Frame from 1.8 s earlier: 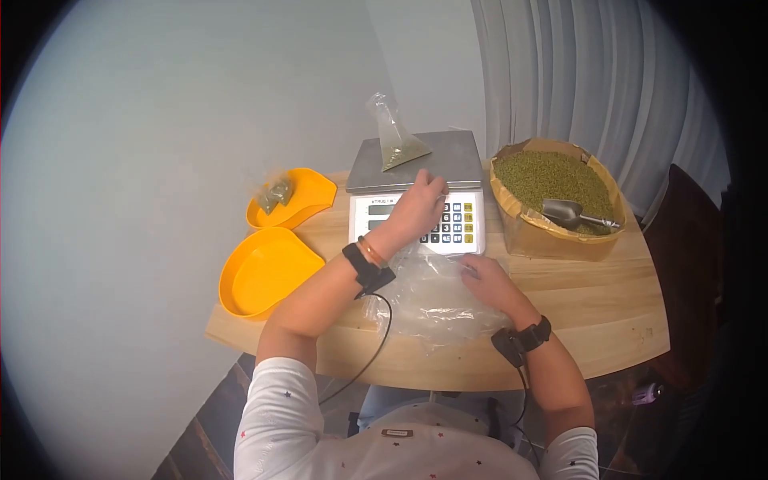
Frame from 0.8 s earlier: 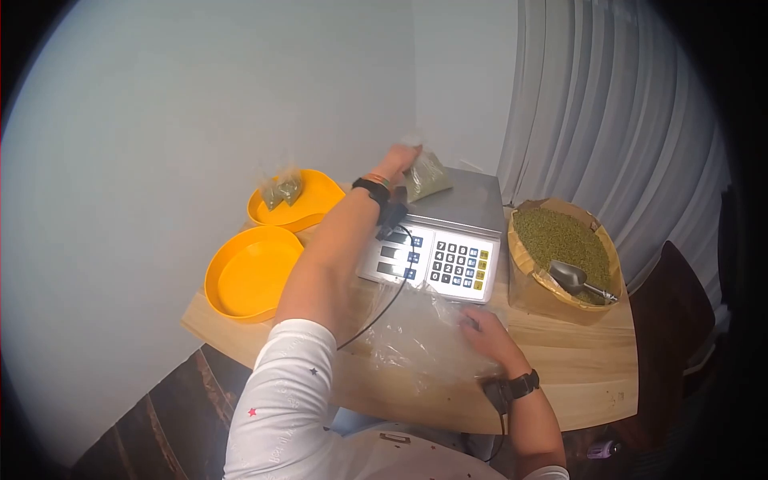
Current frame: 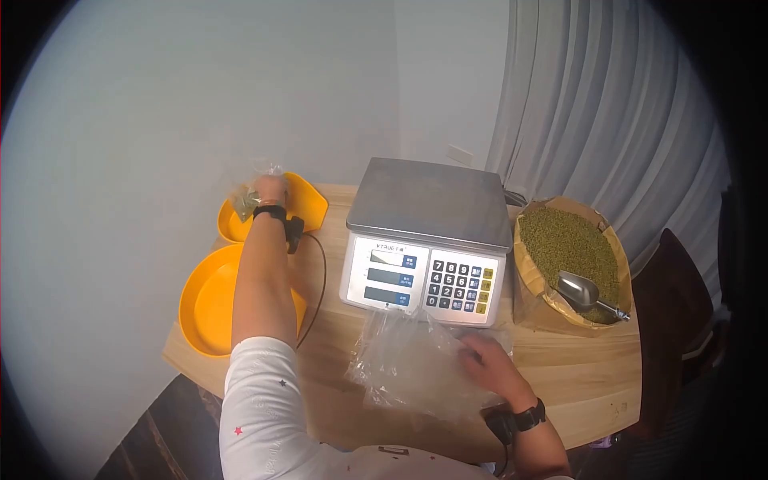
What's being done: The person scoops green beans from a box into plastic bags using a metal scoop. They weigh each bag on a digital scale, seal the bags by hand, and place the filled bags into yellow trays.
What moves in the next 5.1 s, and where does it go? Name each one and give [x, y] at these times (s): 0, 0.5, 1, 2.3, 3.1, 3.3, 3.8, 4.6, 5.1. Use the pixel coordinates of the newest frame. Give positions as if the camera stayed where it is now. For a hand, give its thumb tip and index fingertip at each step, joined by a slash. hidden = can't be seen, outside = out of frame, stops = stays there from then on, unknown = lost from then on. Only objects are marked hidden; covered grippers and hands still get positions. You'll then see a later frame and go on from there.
small clear bag of green beans: [334, 191] [290, 200] stops
clear plastic zip bag: [422, 358] [445, 329] [496, 299] [507, 374] [515, 361] [507, 362] [496, 364] stops
metal scoop: [582, 292] [582, 292] [582, 292] [582, 292] [582, 292] [582, 292] [593, 290] [620, 296] [616, 281]
left hand: [282, 178]/[278, 179] [290, 156]/[271, 149] [506, 269]/[493, 250] [510, 374]/[511, 367] [510, 369]/[515, 358] [509, 361]/[506, 352] [501, 352]/[508, 343] [510, 342]/[508, 331] [507, 341]/[508, 331]
right hand: [465, 353]/[463, 350] [486, 339]/[485, 332] [522, 316]/[524, 304] [559, 364]/[554, 350] [568, 358]/[558, 349] [609, 323]/[601, 310] [609, 305]/[609, 298] [626, 314]/[629, 307] [626, 305]/[628, 299]

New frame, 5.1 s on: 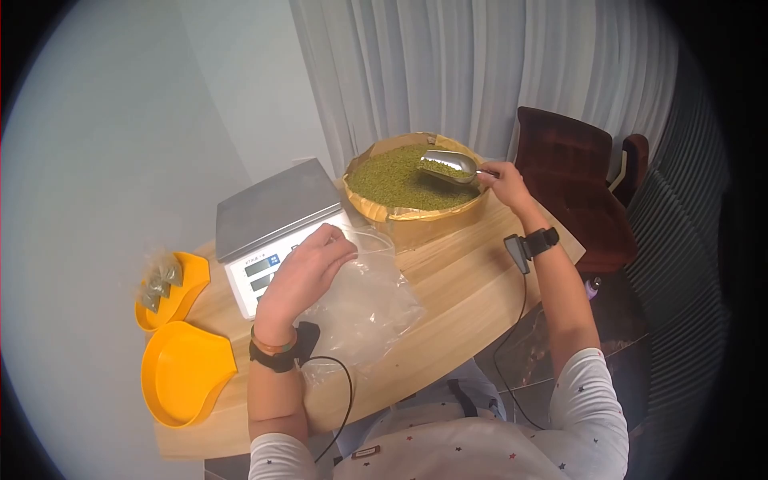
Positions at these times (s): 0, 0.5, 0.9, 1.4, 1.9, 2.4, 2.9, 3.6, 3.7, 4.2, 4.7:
clear plastic zip bag: [362, 282] [363, 296] [359, 300] [355, 292] stops
metal scoop: [451, 167] [397, 217] [384, 225] [449, 183] [446, 175] [430, 175] [372, 229] [444, 166] [442, 182] [441, 176] [425, 174]
left hand: [352, 259]/[349, 253] [354, 262]/[354, 255] [351, 264]/[351, 256] [349, 264]/[349, 258] [349, 262]/[347, 258] [342, 262]/[342, 256] [343, 263]/[345, 256] [346, 262]/[340, 256] [346, 263]/[341, 257] [342, 262]/[335, 259] [336, 264]/[340, 258]
right hand: [478, 177]/[478, 172] [441, 199]/[432, 188] [430, 198]/[419, 190] [475, 174]/[468, 170] [472, 182]/[469, 176] [463, 180]/[459, 175] [419, 207]/[406, 198] [473, 160]/[466, 156] [469, 171]/[462, 167] [466, 183]/[463, 176] [460, 180]/[456, 174]

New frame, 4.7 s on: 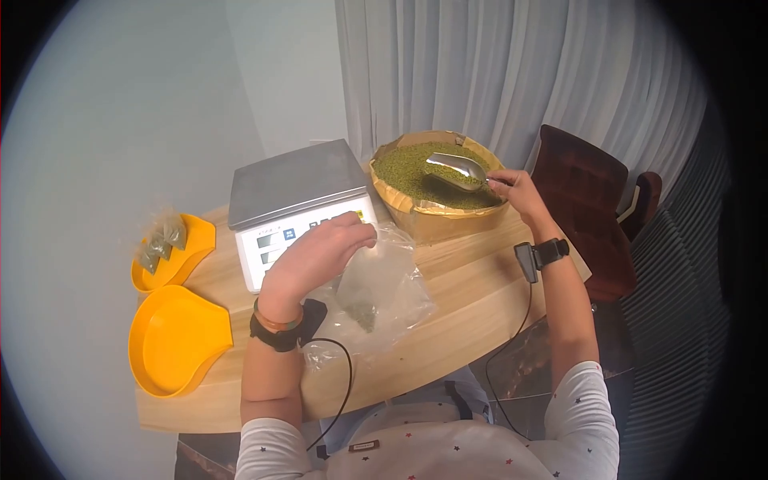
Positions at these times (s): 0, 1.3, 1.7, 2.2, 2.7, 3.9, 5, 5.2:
metal scoop: [458, 172] [469, 186] [465, 183] [461, 171] [418, 209] [458, 190] [415, 214] [405, 231]
right hand: [488, 184]/[484, 178] [493, 183]/[485, 177] [489, 190]/[486, 182] [488, 186]/[486, 179] [463, 197]/[453, 187] [480, 193]/[476, 185] [460, 203]/[450, 192] [450, 217]/[439, 207]

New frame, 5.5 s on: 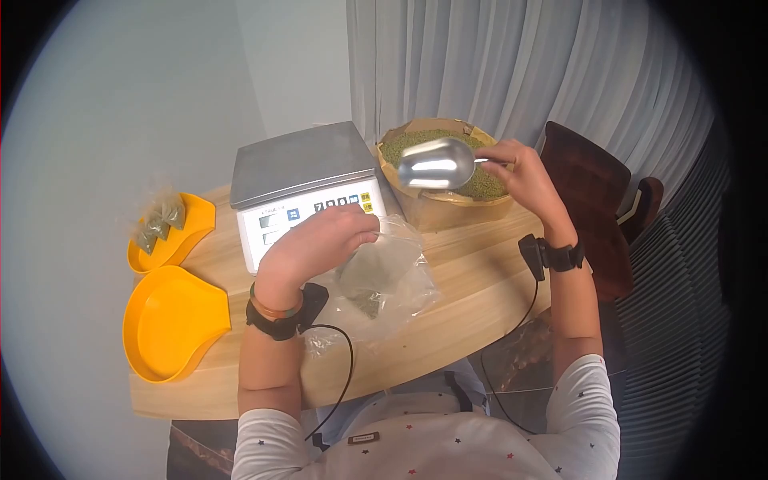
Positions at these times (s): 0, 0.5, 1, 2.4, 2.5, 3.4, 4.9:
clear plastic zip bag: [374, 270] [375, 271] [377, 269] [373, 273] [371, 269] [324, 160] [303, 141]
clear plastic zip bag: hidden hidden hidden hidden hidden [365, 294] [383, 266]
metal scoop: [439, 164] [462, 177] [465, 160] [457, 154] [474, 155] [479, 177] [479, 177]
left hand: [369, 236]/[370, 235] [372, 238]/[370, 236] [370, 237]/[372, 235] [371, 238]/[362, 236] [370, 231]/[361, 228] [301, 84]/[293, 86] [389, 219]/[385, 229]
right hand: [484, 168]/[477, 155] [487, 179]/[481, 172] [490, 175]/[487, 168] [497, 159]/[490, 150] [504, 161]/[498, 153] [367, 293]/[373, 272] [406, 239]/[403, 193]

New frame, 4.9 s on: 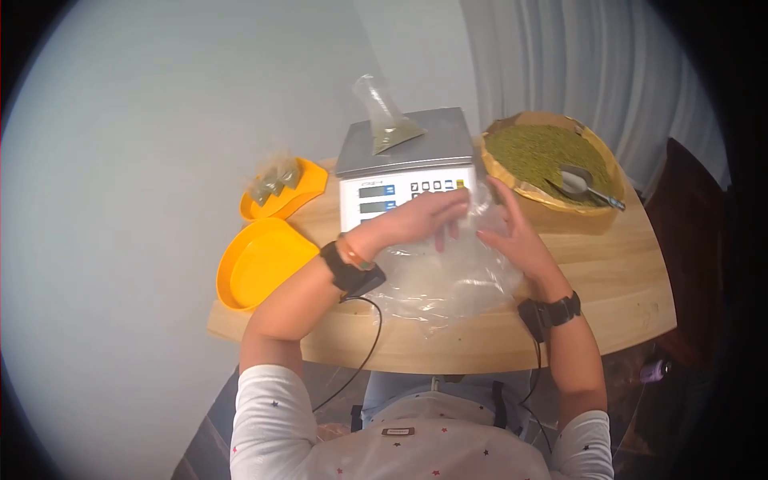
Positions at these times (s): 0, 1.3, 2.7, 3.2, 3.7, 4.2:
clear plastic zip bag: [389, 124] [369, 124] hidden [293, 173] stops
clear plastic zip bag: [462, 254] [451, 287] [460, 296] [462, 258] [476, 256] [448, 252]
left hand: [465, 207]/[462, 217] [360, 98]/[370, 106] [300, 146]/[273, 134] [455, 217]/[457, 207] [468, 215]/[467, 208] [436, 210]/[436, 201]
right hand: [482, 231]/[487, 184] [461, 262]/[462, 255] [462, 262]/[463, 255] [482, 241]/[485, 229] [573, 193]/[575, 178] [591, 189]/[587, 186]

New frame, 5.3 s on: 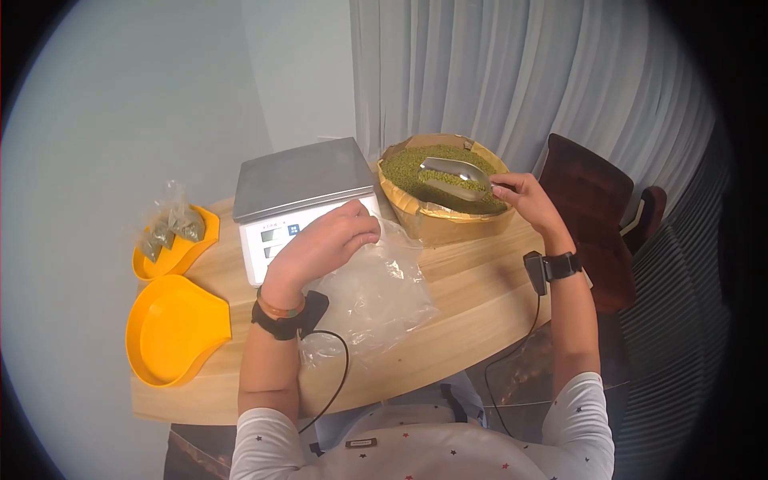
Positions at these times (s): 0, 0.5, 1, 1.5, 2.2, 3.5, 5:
metal scoop: [457, 178] [417, 223] [461, 174] [453, 193] [460, 184] [418, 207] [456, 174]
right hand: [493, 190]/[487, 183] [466, 211]/[455, 200] [499, 177]/[492, 170] [476, 196]/[469, 189] [487, 196]/[484, 189] [471, 201]/[460, 187] [485, 191]/[483, 183]

